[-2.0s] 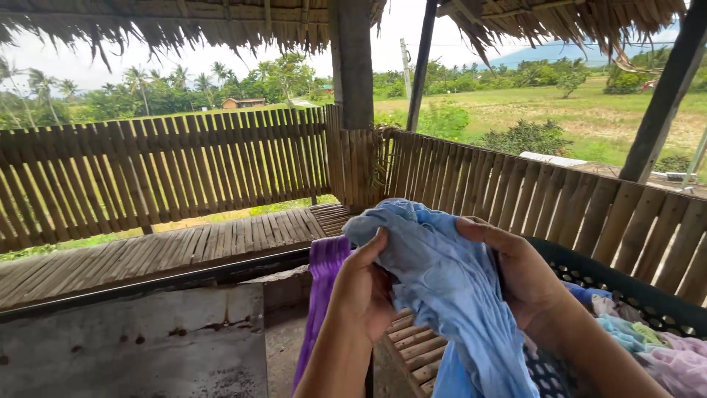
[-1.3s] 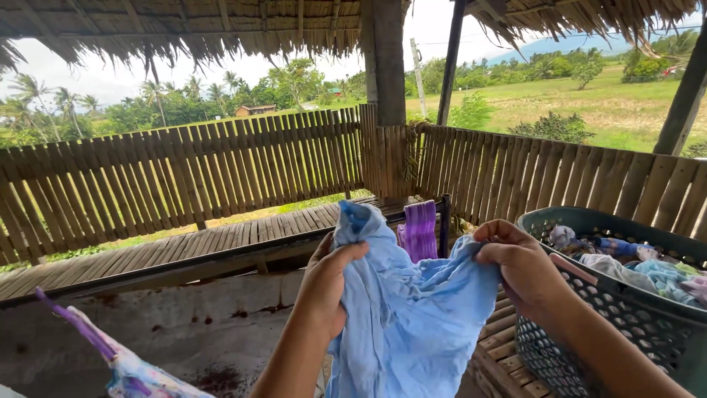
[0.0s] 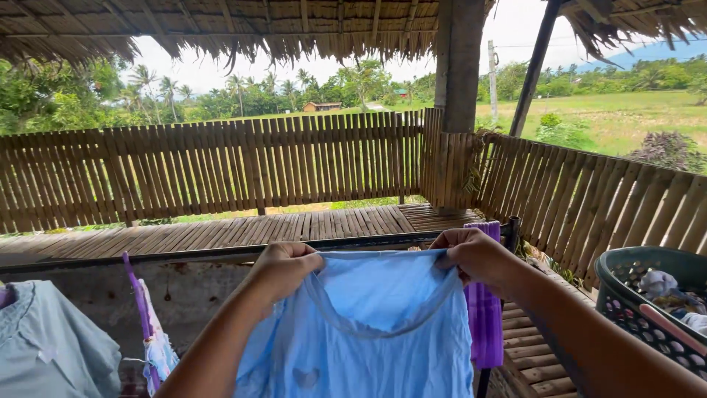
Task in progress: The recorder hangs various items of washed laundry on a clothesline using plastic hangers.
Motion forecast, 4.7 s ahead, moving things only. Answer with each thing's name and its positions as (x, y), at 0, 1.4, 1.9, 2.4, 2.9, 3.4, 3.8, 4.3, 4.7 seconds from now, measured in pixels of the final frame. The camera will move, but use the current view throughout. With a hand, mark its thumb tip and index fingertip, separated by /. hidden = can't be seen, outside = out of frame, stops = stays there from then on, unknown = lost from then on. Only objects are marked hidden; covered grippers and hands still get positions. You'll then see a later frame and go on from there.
light blue T-shirt: (365, 337) (364, 328) (345, 328) (365, 359) (347, 360) (374, 343) (388, 339) (372, 336) (332, 322)
purple plastic hanger: hidden (511, 244) (416, 266) (426, 303) (430, 339) (388, 280) (333, 255) (330, 241) (303, 256)
left hand: (321, 264)/(321, 267) (374, 259)/(368, 276) (316, 234)/(320, 238) (281, 317)/(275, 285) (294, 316)/(295, 289) (381, 294)/(366, 271) (326, 269)/(308, 252) (326, 259)/(302, 223) (335, 251)/(307, 260)
right hand: (438, 264)/(431, 258) (534, 310)/(528, 300) (435, 305)/(435, 295) (469, 339)/(467, 332) (481, 355)/(477, 351) (458, 313)/(448, 298) (508, 304)/(511, 302) (415, 288)/(415, 287) (358, 307)/(367, 307)

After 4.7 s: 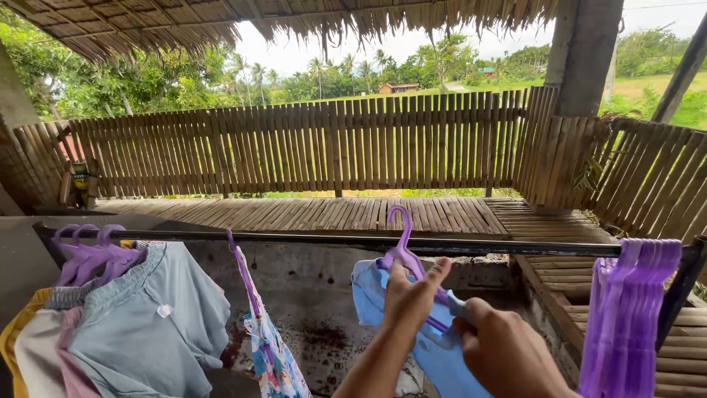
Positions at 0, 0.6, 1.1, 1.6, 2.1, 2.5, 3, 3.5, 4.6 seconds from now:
light blue T-shirt: (431, 337) (327, 327) (258, 290) stops
purple plastic hanger: (401, 258) (304, 269) (268, 250) stops
left hand: (436, 256)/(398, 258) (311, 289)/(308, 275) (429, 269)/(428, 264) outside outside outside outside outside outside
right hand: (463, 325)/(473, 328) (391, 338)/(403, 320) (534, 281)/(543, 272) outside outside outside outside outside outside

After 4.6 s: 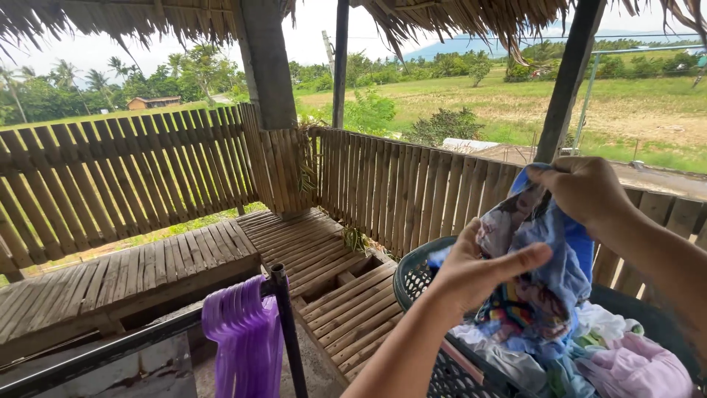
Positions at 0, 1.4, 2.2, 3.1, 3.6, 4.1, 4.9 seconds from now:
blue cartoon-print shorts: (541, 265) (471, 265) (459, 248) outside outside outside outside
white and yellow cloth: hidden (627, 272) (555, 323) hidden hidden hidden hidden
left hand: (533, 247)/(490, 226) (406, 224)/(396, 222) (436, 199)/(428, 194) outside outside outside outside
right hand: (533, 170)/(537, 180) (645, 245)/(634, 247) (514, 236)/(506, 239) (189, 123)/(180, 132) (248, 308)/(224, 301) (253, 389)/(242, 375) (200, 383)/(200, 369)

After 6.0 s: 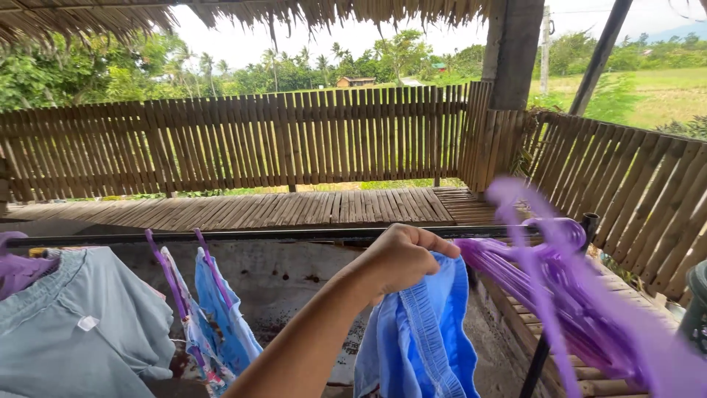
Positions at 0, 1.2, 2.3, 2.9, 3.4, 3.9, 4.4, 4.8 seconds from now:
blue cartoon-print shorts: (420, 337) (473, 346) (449, 357) outside (150, 339) (144, 336) hidden hidden
purple plastic hanger: (613, 304) (484, 234) (425, 258) (161, 313) (149, 263) (125, 267) hidden hidden
left hand: (427, 271)/(450, 253) (301, 279)/(335, 273) (374, 285)/(367, 276) (135, 333)/(123, 306) (151, 272)/(161, 269) (169, 287)/(148, 283) (436, 264)/(440, 252) (675, 268)/(673, 268)
right hand: (655, 373)/(660, 354) (543, 277)/(542, 271) (544, 293)/(522, 246) (266, 382)/(239, 342) (133, 310)/(140, 290) (132, 328)/(164, 287) (489, 247)/(493, 231) outside

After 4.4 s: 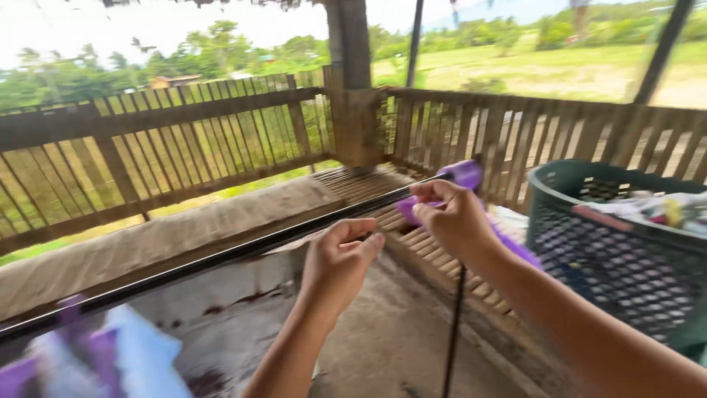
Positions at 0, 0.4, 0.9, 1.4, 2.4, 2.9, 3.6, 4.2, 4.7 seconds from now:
white garment with pink prints: hidden hidden hidden hidden hidden (572, 253) (572, 253) (589, 229) (629, 175)
white and yellow cloth: (663, 208) (663, 208) (663, 208) (663, 208) (663, 208) (663, 208) (700, 257) (674, 267) hidden
green cloth: hidden (576, 211) (548, 246) (572, 221) (561, 214) (588, 191) (588, 191) (588, 191) hidden
left hand: (380, 237)/(375, 225) (531, 182)/(528, 182) (542, 215)/(529, 209) (527, 221)/(510, 214) (524, 220)/(505, 212) (528, 228)/(511, 217) (551, 259)/(555, 247) (590, 233)/(548, 210) (602, 167)/(595, 175)
right hand: (415, 207)/(412, 192) (574, 178)/(567, 173) (547, 230)/(552, 222) (587, 238)/(564, 221) (564, 249)/(566, 232) (613, 230)/(600, 208) (691, 298)/(668, 280) (602, 208)/(591, 206) (635, 104)/(628, 107)

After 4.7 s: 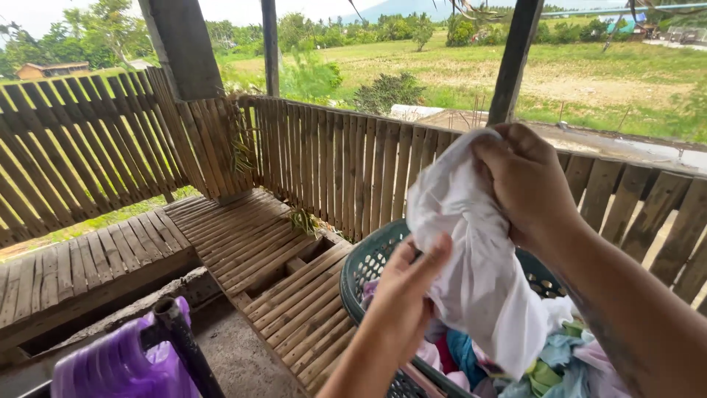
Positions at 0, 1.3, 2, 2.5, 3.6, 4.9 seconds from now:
white garment with pink prints: (475, 249) (365, 371) outside outside outside outside
left hand: (440, 239)/(444, 234) (344, 374)/(315, 275) outside outside outside outside
right hand: (480, 141)/(474, 144) (411, 324)/(377, 264) (283, 301)/(264, 301) (153, 312)/(83, 344) outside outside

